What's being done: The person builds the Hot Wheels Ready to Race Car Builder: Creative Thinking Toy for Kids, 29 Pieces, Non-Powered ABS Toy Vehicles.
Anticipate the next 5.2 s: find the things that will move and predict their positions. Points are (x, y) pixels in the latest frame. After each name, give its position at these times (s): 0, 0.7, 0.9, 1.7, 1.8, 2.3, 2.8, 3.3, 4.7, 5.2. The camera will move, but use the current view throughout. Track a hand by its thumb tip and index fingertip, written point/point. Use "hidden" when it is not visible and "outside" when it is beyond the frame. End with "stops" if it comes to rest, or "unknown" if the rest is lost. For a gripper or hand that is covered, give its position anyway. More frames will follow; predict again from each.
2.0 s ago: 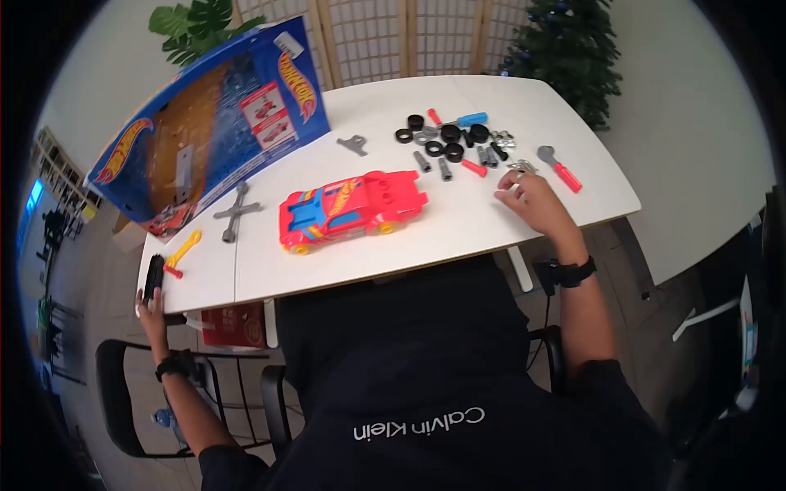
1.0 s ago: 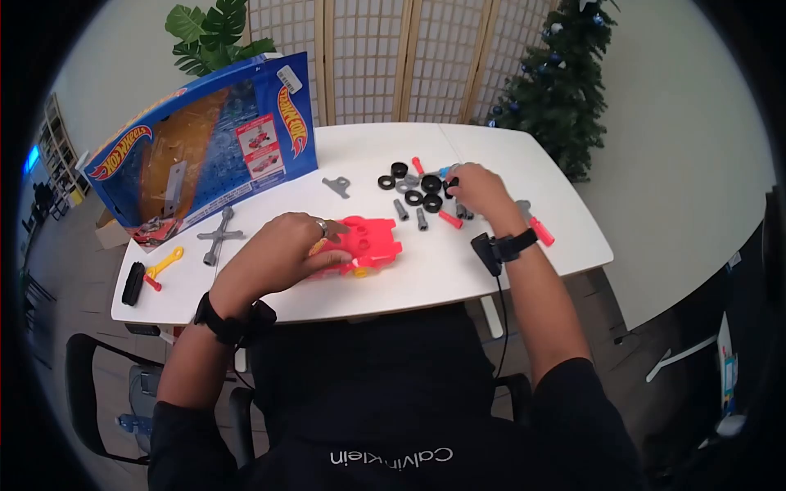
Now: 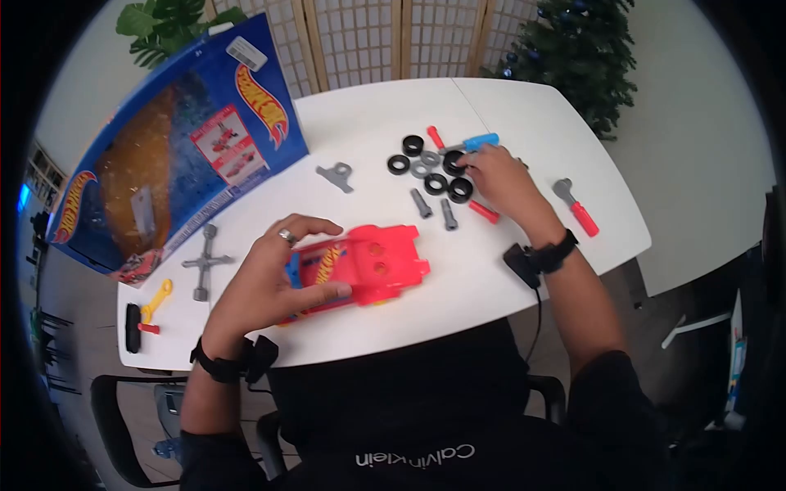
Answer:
red and yellow toy car body: (351, 271) (326, 250) (336, 269) (346, 362) (347, 366) (333, 368) (338, 366) (338, 367) (329, 367) (332, 360)
large black tire: (454, 162) (470, 145) (434, 224) (346, 331) (349, 333) (332, 334) (334, 326) (333, 327) (321, 323) (324, 317)
black wheel rim ring: (398, 163) (398, 163) (398, 163) (398, 163) (398, 163) (382, 171) (307, 364) (314, 355) (318, 337) (325, 320)
left hand: (342, 296)/(331, 219) (356, 276)/(316, 184) (365, 291)/(317, 192) (338, 355)/(343, 301) (339, 355)/(333, 297) (296, 343)/(322, 303) (302, 337)/(318, 302) (294, 334)/(323, 304) (298, 334)/(322, 305) (292, 325)/(328, 309)
right hand: (470, 174)/(463, 161) (481, 161)/(484, 156) (451, 261)/(462, 250) (423, 236)/(423, 206) (412, 202)/(412, 180) (389, 172)/(389, 160) (327, 378)/(294, 343) (342, 361)/(292, 345) (338, 349)/(326, 312) (521, 174)/(526, 168)

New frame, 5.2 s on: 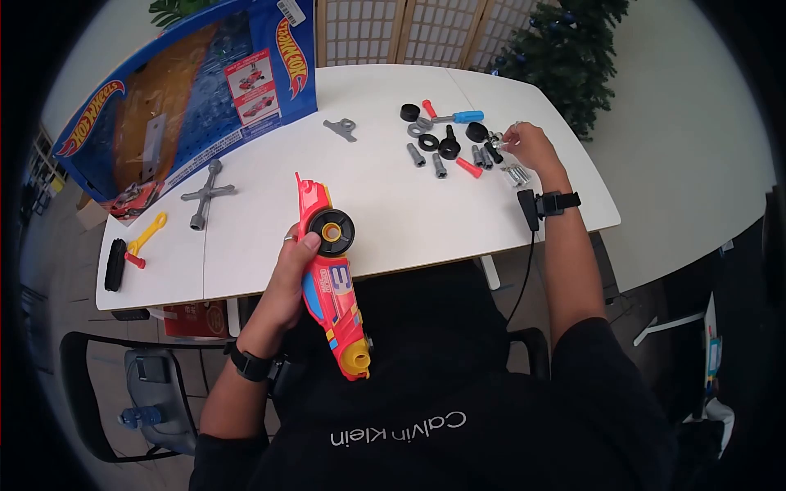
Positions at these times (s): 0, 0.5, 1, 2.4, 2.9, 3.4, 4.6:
large black tire: (330, 231) (330, 231) (339, 229) (350, 228) stops
black wheel rim ring: (332, 231) (331, 230) (338, 229) (349, 230) stops
black plastic bolt: (493, 152) (499, 144) (318, 231) (301, 250) (308, 253) (317, 252) (323, 252)
left hand: (304, 226)/(332, 229) (303, 225)/(330, 228) (318, 227)/(325, 222) (325, 227)/(325, 219) (331, 233)/(327, 221) stops
right hand: (504, 143)/(508, 140) (510, 150)/(516, 144) (385, 225)/(370, 201) (349, 246)/(373, 230) (367, 229)/(344, 221) (364, 241)/(364, 223) (371, 233)/(354, 219)

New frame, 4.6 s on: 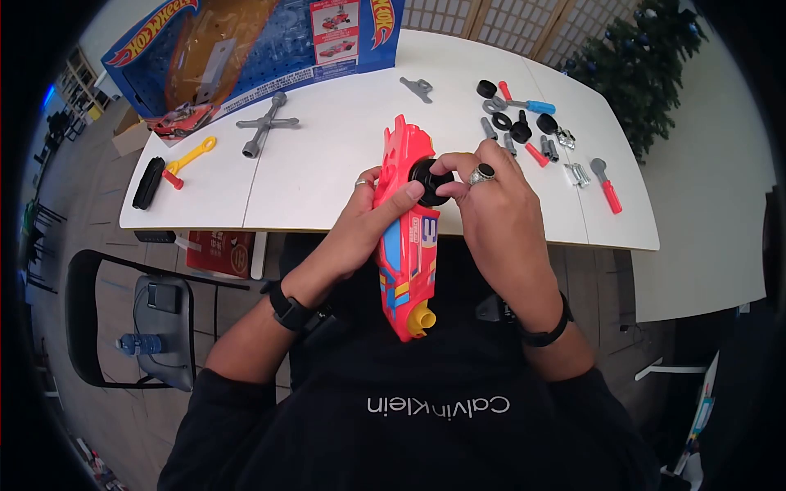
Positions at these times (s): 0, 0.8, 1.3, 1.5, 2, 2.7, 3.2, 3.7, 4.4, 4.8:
red and yellow toy car body: (407, 233) (407, 233) (413, 240) (414, 240) (403, 236) (376, 186) (371, 212) (376, 216) (393, 214) (404, 225)
large black tire: (429, 182) (421, 186) (427, 188) (429, 190) (410, 191) (296, 164) (307, 165) (315, 166) (327, 177) (345, 184)
large black tire: (547, 124) (547, 124) (547, 124) (547, 124) (547, 124) (547, 124) (546, 122) (545, 121) (419, 162) (419, 189)
black wheel rim ring: (431, 182) (423, 186) (429, 189) (432, 191) (411, 193) hidden hidden hidden hidden hidden
black plastic bolt: (438, 182) (433, 187) (444, 191) (447, 192) (412, 195) hidden hidden hidden hidden hidden
left hand: (415, 180)/(396, 170) (412, 181)/(390, 166) (425, 191)/(396, 175) (427, 192)/(396, 175) (385, 195)/(392, 162) (283, 152)/(336, 122) (298, 150)/(351, 137) (311, 162)/(369, 150) (335, 154)/(387, 146) (361, 173)/(397, 166)
right hand: (455, 188)/(441, 169) (453, 200)/(443, 174) (456, 209)/(455, 175) (457, 211)/(458, 179) (479, 204)/(508, 164) (402, 269)/(437, 197) (546, 133)/(545, 124) (543, 125)/(546, 105) (431, 206)/(436, 141) (429, 219)/(459, 194)

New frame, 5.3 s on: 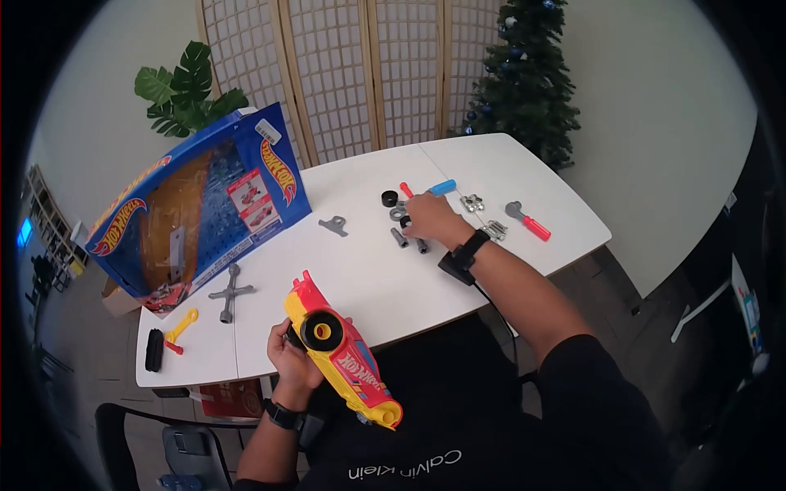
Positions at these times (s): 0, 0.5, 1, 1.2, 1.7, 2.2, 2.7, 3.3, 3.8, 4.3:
large black tire: (322, 330) (333, 321) (323, 328) (326, 327) (319, 331) (317, 319) (336, 329) (334, 328) (343, 335) (337, 327)
black wheel rim ring: (407, 221) (382, 204) (324, 330) (325, 331) (322, 333) (317, 318) (338, 330) (340, 328) (352, 334) (348, 325)
black plastic bolt: (425, 210) (425, 210) (425, 210) (425, 210) (425, 210) (425, 210) (420, 203) (412, 193) (349, 338) (348, 326)
left hand: (283, 317)/(318, 305) (311, 334)/(317, 297) (307, 339)/(304, 292) (306, 343)/(302, 293) (308, 350)/(294, 296) (298, 333)/(317, 305) (318, 342)/(325, 297) (313, 340)/(320, 297) (328, 350)/(314, 295) (322, 341)/(308, 292)
right hand: (408, 223)/(413, 212) (383, 212)/(384, 190) (340, 348)/(312, 317) (336, 346)/(313, 313) (322, 358)/(331, 319) (371, 259)/(382, 235) (436, 206)/(435, 200) (417, 201)/(423, 188) (370, 346)/(356, 338) (362, 337)/(355, 304)

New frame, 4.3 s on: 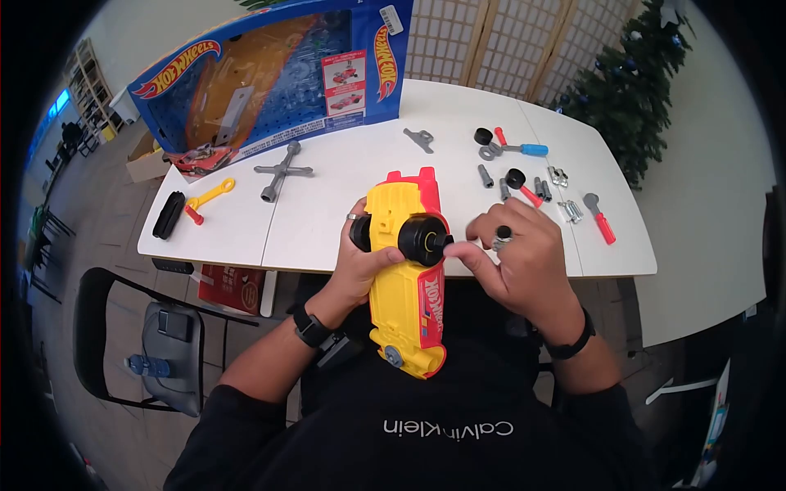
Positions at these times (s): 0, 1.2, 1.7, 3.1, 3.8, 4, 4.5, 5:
red and yellow toy car body: (407, 276) (417, 273) (413, 274) (420, 270) (419, 269) (414, 265) (408, 251) (368, 210)
large black tire: (421, 239) (431, 242) (429, 240) (440, 253) (447, 249) (437, 241) (405, 206) (336, 155)
black wheel rim ring: (430, 242) (437, 244) (436, 243) (449, 256) (447, 246) (446, 243) (407, 205) (335, 153)
black plastic bolt: (441, 242) (445, 246) (437, 243) (455, 258) (448, 247) (446, 244) (408, 205) (336, 153)
small black tire: (515, 178) (515, 178) (515, 178) (515, 178) (515, 178) (515, 178) (517, 175) (459, 216)
left hand: (402, 250)/(393, 192) (407, 252)/(399, 196) (406, 251)/(396, 194) (426, 273)/(391, 197) (430, 268)/(378, 196) (419, 260)/(386, 189) (382, 217)/(380, 187) (305, 174)/(335, 165)
right hand: (454, 260)/(462, 220) (468, 260)/(465, 227) (458, 255)/(472, 243) (454, 265)/(464, 254) (459, 254)/(462, 235) (495, 203)/(496, 214) (519, 187)/(511, 165) (470, 236)/(458, 187)

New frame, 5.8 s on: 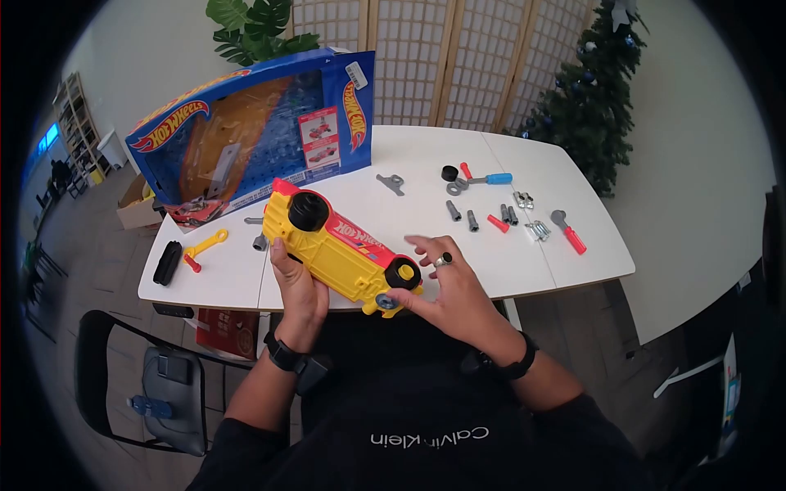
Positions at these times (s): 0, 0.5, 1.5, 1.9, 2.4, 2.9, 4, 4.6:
red and yellow toy car body: (340, 252) (395, 231) (407, 252) stops
large black tire: hidden (356, 261) (377, 284) (377, 284) hidden hidden hidden hidden
large black tire: (308, 211) (359, 212) (373, 248) stops
black wheel rim ring: (308, 209) (359, 209) (373, 247) stops
black plastic bolt: (308, 207) (358, 209) (368, 245) stops
small black tire: (403, 274) (460, 227) (450, 241) stops
gray wheel rim ring: (461, 184) (461, 184) (461, 184) (463, 182) (471, 209) (461, 237) stops
left hand: (271, 235)/(294, 212) (353, 247)/(319, 215) (345, 282)/(307, 222) (418, 287)/(407, 239) (463, 251)/(440, 218) (454, 254)/(450, 224) (453, 253)/(449, 225) (459, 258)/(445, 227)
right hand: (394, 287)/(412, 243) (448, 245)/(458, 205) (500, 205)/(494, 188) (466, 188)/(464, 182) (472, 220)/(467, 196) (463, 254)/(461, 226) (465, 273)/(460, 229) (516, 222)/(512, 216)

